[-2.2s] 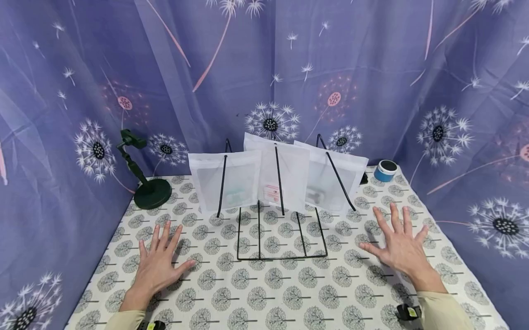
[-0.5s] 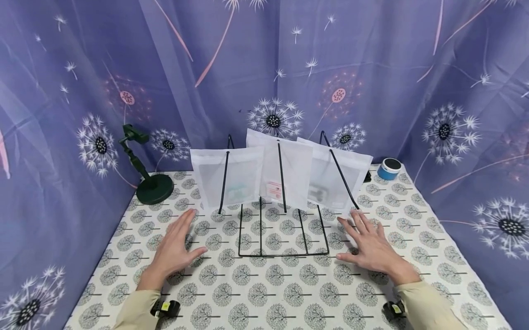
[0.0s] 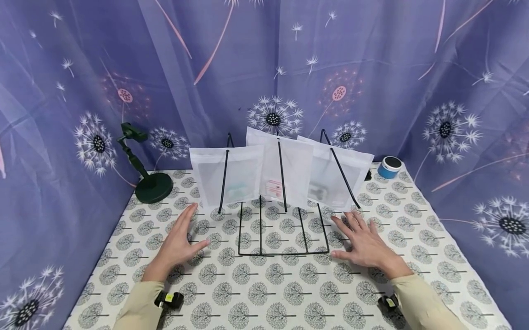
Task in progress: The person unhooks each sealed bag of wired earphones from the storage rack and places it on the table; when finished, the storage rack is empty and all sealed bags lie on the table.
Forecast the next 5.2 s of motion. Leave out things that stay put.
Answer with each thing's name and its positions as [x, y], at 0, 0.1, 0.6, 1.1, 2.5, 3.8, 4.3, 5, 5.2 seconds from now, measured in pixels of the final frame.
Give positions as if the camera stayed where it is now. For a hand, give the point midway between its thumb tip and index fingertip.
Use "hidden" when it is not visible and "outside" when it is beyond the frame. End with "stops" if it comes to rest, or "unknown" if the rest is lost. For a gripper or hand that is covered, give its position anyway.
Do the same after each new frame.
left hand: [205, 223] [206, 222] [207, 213] [208, 207] [214, 193] [219, 193] [220, 197] [219, 202] [220, 203]
right hand: [334, 235] [334, 235] [329, 232] [326, 231] stops

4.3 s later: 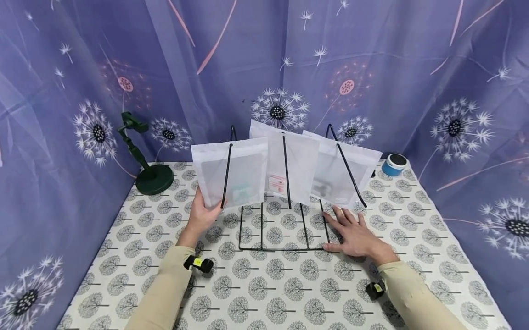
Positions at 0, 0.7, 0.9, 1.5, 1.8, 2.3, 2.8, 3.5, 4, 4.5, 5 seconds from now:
white sealed bag with green earphones: [231, 174] [231, 179] [231, 180] [230, 185] [230, 186] [230, 191] [230, 195] [229, 200] [230, 203] [230, 207] [230, 212]
left hand: [222, 191] [221, 197] [221, 198] [219, 203] [220, 204] [221, 210] [222, 215] [223, 221] [223, 223] [223, 227] [223, 232]

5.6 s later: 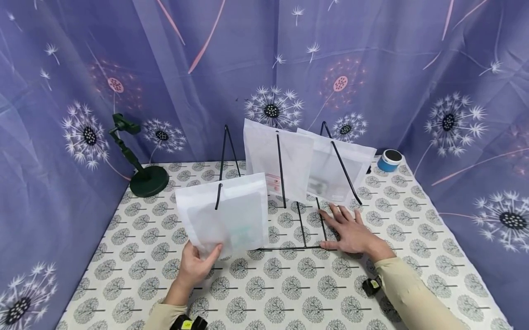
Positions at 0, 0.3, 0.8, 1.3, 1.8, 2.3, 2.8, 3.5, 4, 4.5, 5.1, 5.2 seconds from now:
white sealed bag with green earphones: [225, 215] [224, 221] [224, 225] [222, 230] [220, 235] [221, 242] [216, 246] [205, 238] [200, 226] [197, 220] [200, 216] [201, 216]
left hand: [219, 239] [219, 244] [219, 249] [217, 254] [215, 258] [213, 263] [207, 266] [197, 261] [190, 248] [186, 238] [187, 228] [187, 227]

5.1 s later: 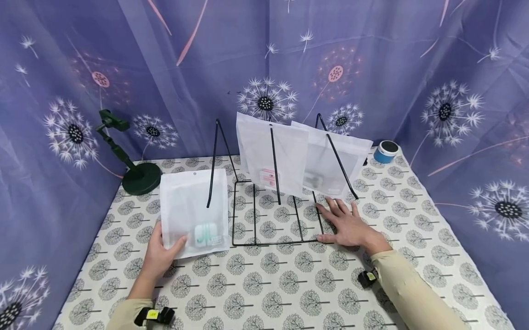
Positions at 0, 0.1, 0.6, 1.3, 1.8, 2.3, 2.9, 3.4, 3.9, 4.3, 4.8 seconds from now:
left hand: [182, 226] [182, 225] [184, 224] [185, 224] [184, 223] [183, 223] [182, 220] [182, 220] [180, 221] [181, 218] [192, 208]

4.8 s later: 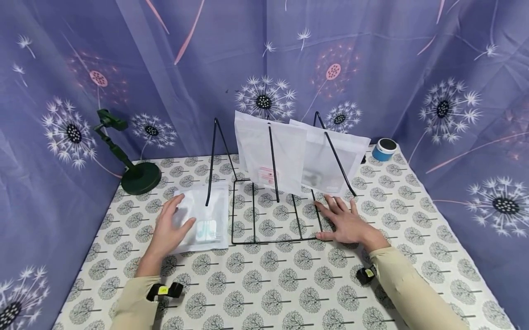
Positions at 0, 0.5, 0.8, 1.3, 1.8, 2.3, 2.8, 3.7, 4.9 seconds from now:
left hand: [191, 207] [213, 197] [228, 192] [240, 188] [247, 182] [254, 176] [256, 176] [263, 175] [264, 181]

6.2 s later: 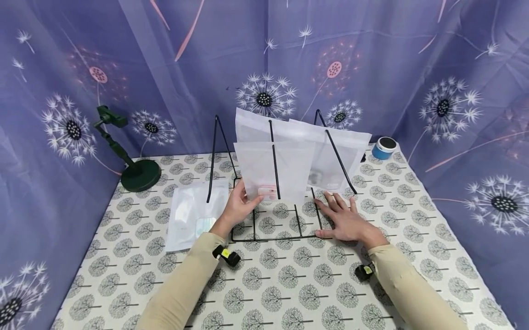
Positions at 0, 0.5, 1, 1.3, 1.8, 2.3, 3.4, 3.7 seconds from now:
white sealed bag with pink earphones: [275, 172] [276, 177] [277, 181] [277, 183] [276, 188] [277, 191] [277, 207] [278, 210]
left hand: [262, 188] [262, 192] [262, 196] [263, 199] [263, 203] [262, 207] [261, 219] [262, 223]

